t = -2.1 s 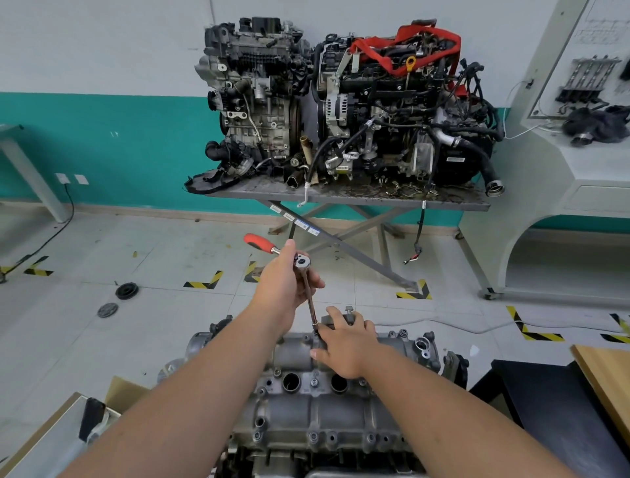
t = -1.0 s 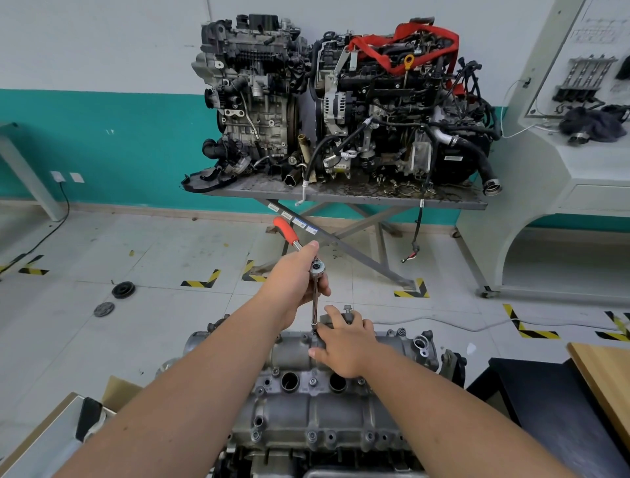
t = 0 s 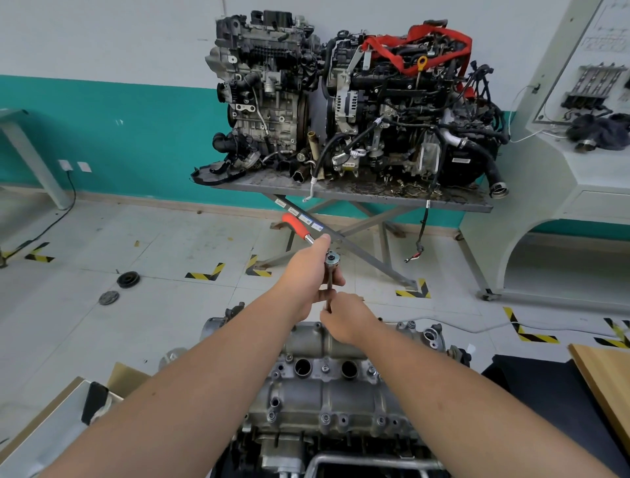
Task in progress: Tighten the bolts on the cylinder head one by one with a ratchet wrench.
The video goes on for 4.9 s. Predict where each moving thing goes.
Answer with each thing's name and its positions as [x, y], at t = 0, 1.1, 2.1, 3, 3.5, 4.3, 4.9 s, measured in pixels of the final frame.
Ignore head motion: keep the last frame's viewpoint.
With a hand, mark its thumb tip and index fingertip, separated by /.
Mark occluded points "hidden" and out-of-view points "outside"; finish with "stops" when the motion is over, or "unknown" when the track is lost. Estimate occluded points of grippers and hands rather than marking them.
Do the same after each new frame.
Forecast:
red-handled ratchet wrench with extension: [327, 254] [332, 253] [326, 286] [342, 290] [361, 285] [345, 327] [336, 297]
left hand: [325, 236]/[337, 263] [334, 241]/[341, 263] [336, 292]/[351, 299] [344, 302]/[353, 309] [359, 306]/[360, 312] [369, 300]/[370, 300] [356, 270]/[344, 314]
right hand: [328, 310]/[333, 320] [329, 330]/[335, 341] [330, 357]/[333, 366] [321, 359]/[333, 367] [324, 358]/[337, 373] [329, 346]/[328, 340] [343, 272]/[339, 305]

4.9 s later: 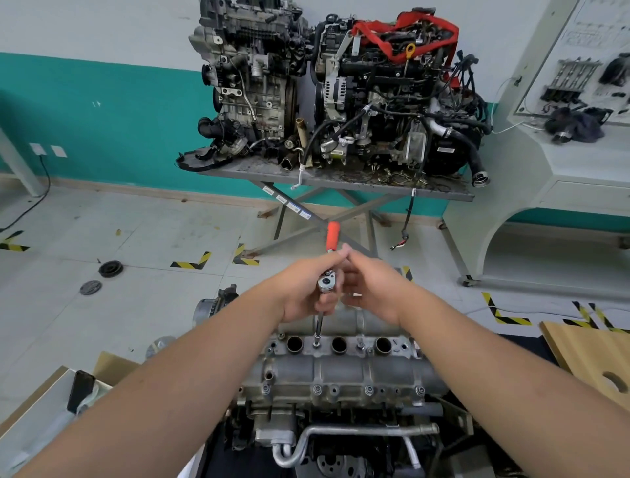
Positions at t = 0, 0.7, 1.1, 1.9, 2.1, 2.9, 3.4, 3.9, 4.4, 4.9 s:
red-handled ratchet wrench with extension: [328, 274] [329, 280] [294, 296] [333, 288] [299, 306] [332, 285] [296, 258] [330, 291] [284, 267] [325, 274]
left hand: [347, 248]/[336, 288] [325, 321]/[316, 330] [323, 324]/[312, 323] [318, 329]/[317, 328] [319, 328]/[317, 327] [318, 329]/[316, 329] [319, 329]/[316, 336] [312, 327]/[313, 322] [318, 328]/[316, 335] [321, 331]/[320, 335]
right hand: [335, 250]/[330, 282] [315, 275]/[303, 265] [303, 286]/[290, 267] [308, 276]/[298, 263] [302, 284]/[297, 267] [305, 268]/[295, 256] [299, 254]/[310, 273] [300, 276]/[291, 265] [289, 263]/[300, 261] [309, 269]/[303, 266]

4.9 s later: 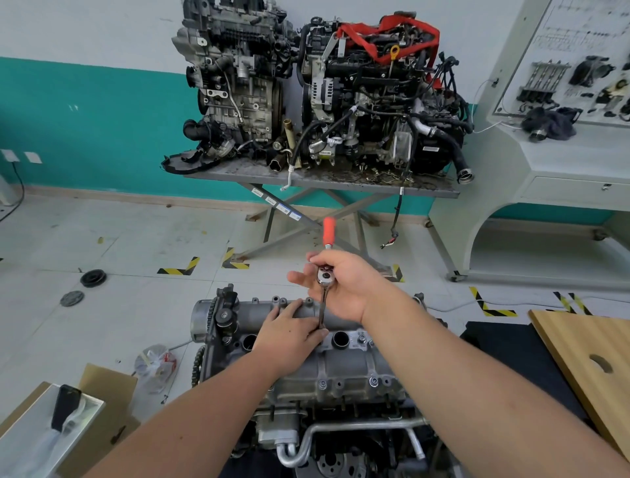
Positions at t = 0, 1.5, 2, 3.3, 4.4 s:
red-handled ratchet wrench with extension: [327, 267] [343, 267] [299, 310] [288, 276] [319, 289]
left hand: [323, 327]/[320, 331] [322, 326]/[318, 335] [310, 321]/[312, 309] [321, 323]/[322, 318] [320, 326]/[316, 311]
right hand: [311, 263]/[305, 260] [322, 260]/[306, 259] [302, 279]/[290, 275] [288, 279]/[299, 258] [313, 273]/[299, 255]

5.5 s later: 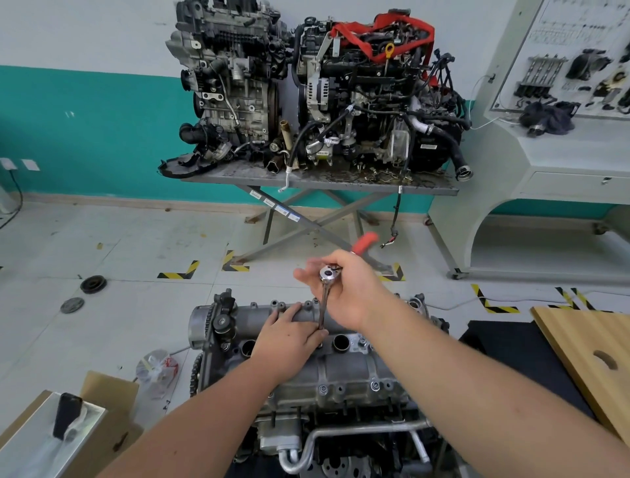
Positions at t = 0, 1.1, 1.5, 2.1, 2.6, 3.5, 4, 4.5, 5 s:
red-handled ratchet wrench with extension: [334, 270] [285, 285] [329, 267] [312, 311] [281, 295] [286, 313] [283, 292] [291, 293] [292, 297]
left hand: [322, 328]/[321, 338] [322, 329]/[319, 336] [321, 329]/[317, 337] [312, 333]/[317, 318] [321, 328]/[316, 336] stops
right hand: [320, 260]/[309, 262] [286, 278]/[303, 283] [321, 260]/[318, 257] [306, 282]/[289, 279] [292, 285]/[282, 275] [274, 330]/[285, 316] [268, 299]/[296, 291] [290, 288]/[300, 288] [308, 281]/[301, 287]

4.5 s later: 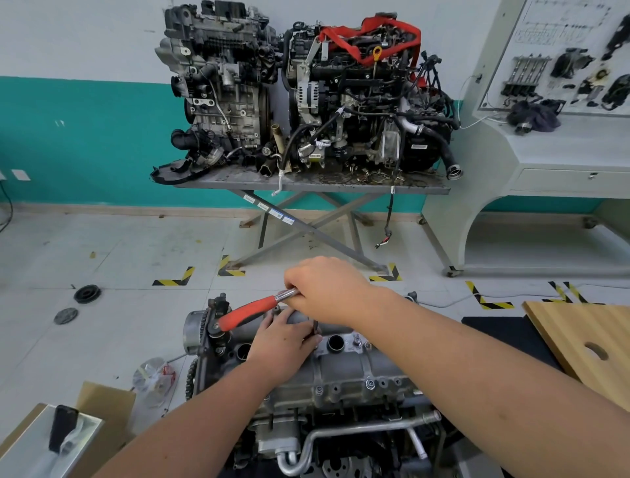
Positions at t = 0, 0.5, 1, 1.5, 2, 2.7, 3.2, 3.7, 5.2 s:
red-handled ratchet wrench with extension: [283, 295] [286, 298] [282, 292] [339, 280] [342, 281] [336, 266] [380, 271] [336, 286] [352, 294]
left hand: [318, 331]/[314, 335] [316, 329]/[312, 334] [325, 315]/[315, 327] [366, 315]/[353, 332] [361, 320]/[348, 333] [361, 326]/[358, 333] [361, 328]/[356, 338] [363, 323]/[363, 303] [359, 322]/[356, 308]
right hand: [283, 290]/[293, 290] [301, 282]/[294, 289] [288, 272]/[268, 272] [345, 267]/[328, 263] [347, 271]/[329, 267] [335, 277]/[335, 291] [365, 261]/[355, 248] [345, 278]/[336, 256] [351, 278]/[343, 257]

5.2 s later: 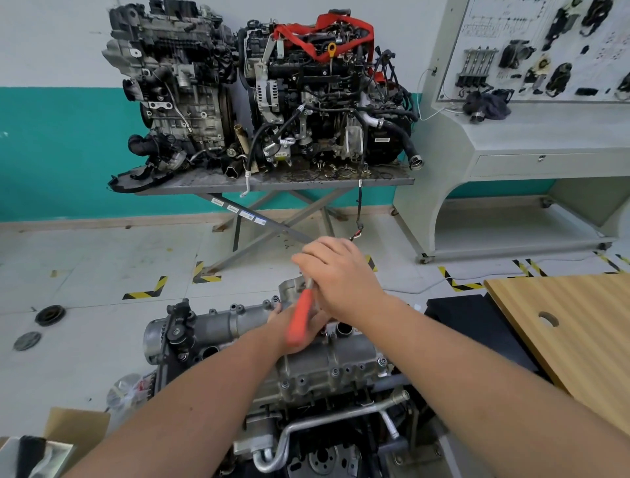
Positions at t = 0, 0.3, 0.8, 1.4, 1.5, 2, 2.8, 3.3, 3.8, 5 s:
red-handled ratchet wrench with extension: [308, 287] [284, 261] [332, 257] [286, 273] [286, 262] [340, 258] [289, 277] [343, 260] [289, 274] [304, 271]
left hand: [322, 314]/[321, 301] [328, 310]/[326, 310] [320, 319]/[322, 315] [325, 315]/[319, 310] [323, 317]/[317, 316] [326, 318]/[317, 324] [328, 311]/[320, 313] [328, 318]/[318, 327] [327, 317]/[324, 311] [325, 318]/[326, 317]
right hand: [306, 272]/[297, 251] [289, 253]/[303, 263] [316, 249]/[306, 238] [290, 267]/[288, 253] [289, 255]/[295, 257] [320, 249]/[310, 233] [295, 269]/[281, 249] [322, 245]/[324, 250] [297, 272]/[291, 244] [306, 274]/[294, 245]

